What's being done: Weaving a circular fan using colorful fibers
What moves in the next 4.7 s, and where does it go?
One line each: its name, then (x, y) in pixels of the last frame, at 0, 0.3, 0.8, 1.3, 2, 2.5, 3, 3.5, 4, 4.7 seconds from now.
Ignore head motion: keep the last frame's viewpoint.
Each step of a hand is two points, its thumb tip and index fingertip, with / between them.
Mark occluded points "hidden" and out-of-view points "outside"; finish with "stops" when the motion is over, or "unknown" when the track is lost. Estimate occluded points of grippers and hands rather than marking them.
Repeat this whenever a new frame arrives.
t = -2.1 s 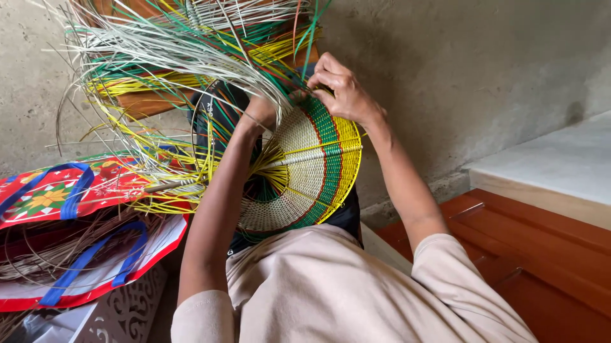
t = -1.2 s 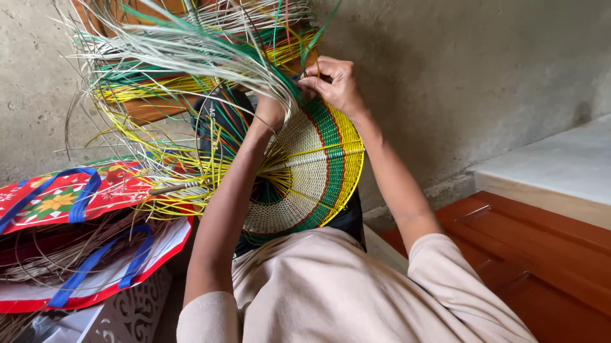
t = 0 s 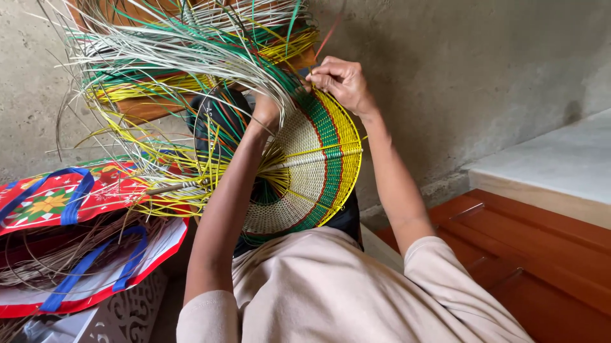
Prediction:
round woven fan with loose fiber ends: (291, 164) (292, 166) (296, 164) (294, 161) (296, 164) (296, 163) (294, 162) (297, 158) (296, 149) (296, 153)
left hand: (304, 101)/(300, 94) (305, 99)/(299, 93) (306, 95)/(298, 92) (307, 90)/(296, 90) (309, 85)/(293, 88) (303, 90)/(292, 91) (299, 91)/(295, 89) (323, 92)/(312, 51) (283, 28)/(288, 4) (303, 26)/(303, 3)
right hand: (311, 80)/(308, 81) (311, 92)/(311, 94) (313, 74)/(315, 71) (304, 73)/(306, 77) (300, 76)/(302, 72) (301, 127)/(308, 86) (294, 106)/(292, 44) (362, 99)/(380, 27) (394, 114)/(399, 56) (384, 99)/(369, 119)

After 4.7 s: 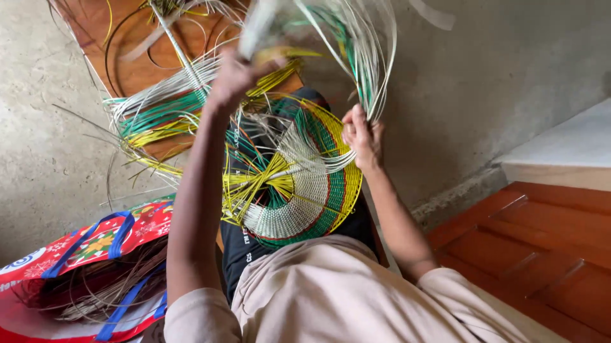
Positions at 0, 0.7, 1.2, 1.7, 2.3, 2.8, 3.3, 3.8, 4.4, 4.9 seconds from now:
round woven fan with loose fiber ends: (295, 171) (293, 175) (296, 172) (297, 169) (295, 169) (296, 180) (302, 186) (298, 185) stops
yellow weaving strand: hidden hidden hidden hidden hidden hidden (326, 112) (333, 91) (341, 64) (343, 63)
left hand: (271, 60)/(269, 42) (322, 112)/(321, 105) (178, 24)/(184, 35) (140, 84)/(97, 88) (251, 161)/(247, 167) (274, 148)/(277, 145) (316, 123)/(319, 109) (310, 125)/(318, 108) (309, 120)/(318, 109) (314, 98)/(307, 100)
right hand: (359, 108)/(351, 128) (363, 118)/(351, 131) (403, 157)/(398, 166) (400, 159)/(415, 149) (342, 130)/(340, 124) (349, 153)/(345, 149) (338, 128)/(337, 114) unknown

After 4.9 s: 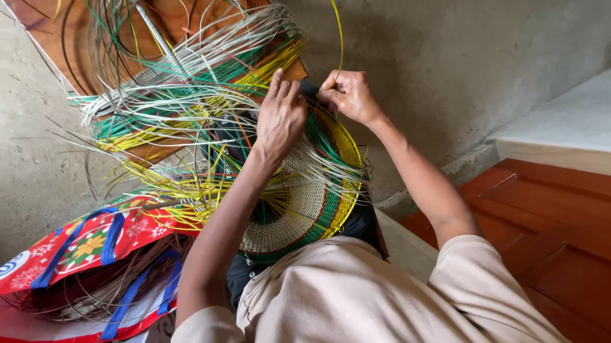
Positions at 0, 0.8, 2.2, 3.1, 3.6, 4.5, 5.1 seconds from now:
yellow weaving strand: (341, 52) (329, 81) (312, 104) (329, 55) (309, 106) (321, 54) (296, 112)
left hand: (309, 98)/(301, 101) (316, 107)/(315, 96) (304, 114)/(297, 111) (305, 95)/(302, 96) (304, 112)/(300, 109) (308, 105)/(296, 109) (260, 169)/(259, 176)
right hand: (320, 93)/(321, 91) (348, 62)/(346, 75) (320, 112)/(309, 104) (322, 99)/(320, 101) (311, 110)/(306, 106) (312, 111)/(304, 106) (315, 111)/(309, 103)

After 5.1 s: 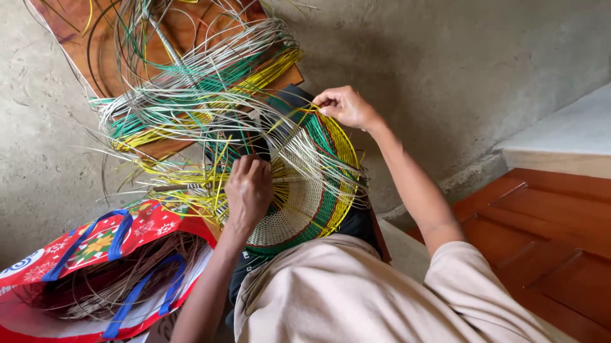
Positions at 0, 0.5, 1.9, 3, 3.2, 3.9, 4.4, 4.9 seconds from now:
round woven fan with loose fiber ends: (294, 178) (289, 183) (285, 184) (277, 189) (280, 180) (283, 181) (280, 184) (278, 188)
yellow weaving strand: (301, 111) (253, 147) (268, 171) (259, 154) (259, 154) hidden hidden (249, 194)
left hand: (265, 162)/(265, 170) (252, 186)/(252, 189) (273, 180)/(269, 184) (214, 279)/(197, 275) (250, 204)/(237, 173) (281, 110)/(279, 111) (253, 190)/(240, 196) (267, 210)/(260, 213)
right hand: (320, 111)/(314, 104) (293, 126)/(293, 123) (268, 152)/(274, 150) (282, 180)/(278, 142) (313, 163)/(306, 123) (395, 77)/(380, 67) (252, 129)/(249, 117) (253, 191)/(246, 186)

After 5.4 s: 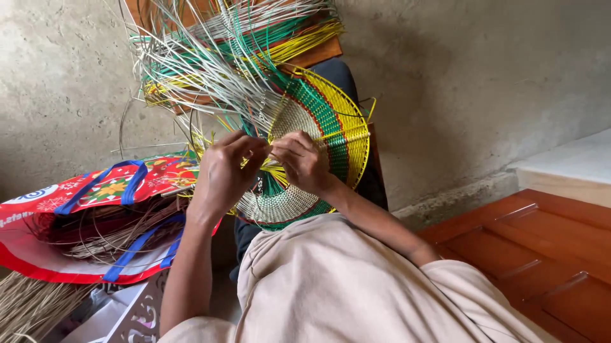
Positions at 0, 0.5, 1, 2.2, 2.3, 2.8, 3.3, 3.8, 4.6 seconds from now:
round woven fan with loose fiber ends: (301, 148) (295, 150) (288, 148) (283, 152) stops
yellow weaving strand: (269, 145) (259, 163) (415, 67) (339, 52) (362, 33) (342, 51) (342, 48) (340, 50) (334, 57)
left hand: (267, 155)/(268, 152) (313, 86)/(334, 70) (307, 101)/(311, 90) (291, 87)/(297, 85) stops
right hand: (271, 153)/(269, 155) (259, 170)/(254, 172) (348, 56)/(344, 62) (348, 35)/(340, 36) (379, 16)/(375, 15) (325, 53)/(323, 52) (323, 43)/(322, 47) (315, 53)/(315, 56) (307, 71)/(311, 65)

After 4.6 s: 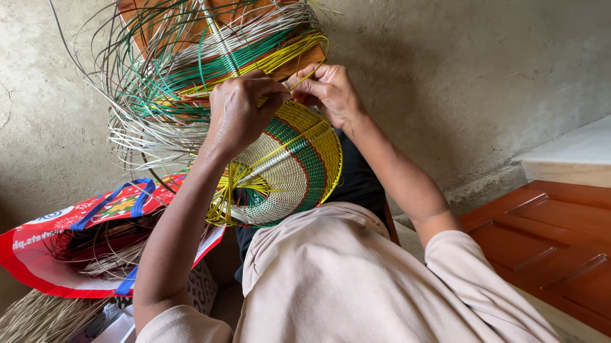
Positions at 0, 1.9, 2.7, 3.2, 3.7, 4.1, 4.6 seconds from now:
yellow weaving strand: (315, 70) hidden (341, 46) (321, 66) (314, 70) (308, 75) (286, 108)
left hand: (280, 98)/(282, 95) (287, 106)/(292, 105) (287, 107)/(288, 102) (285, 107)/(287, 102) (286, 106)/(285, 104) (284, 107)/(284, 104) (276, 102)/(276, 98)

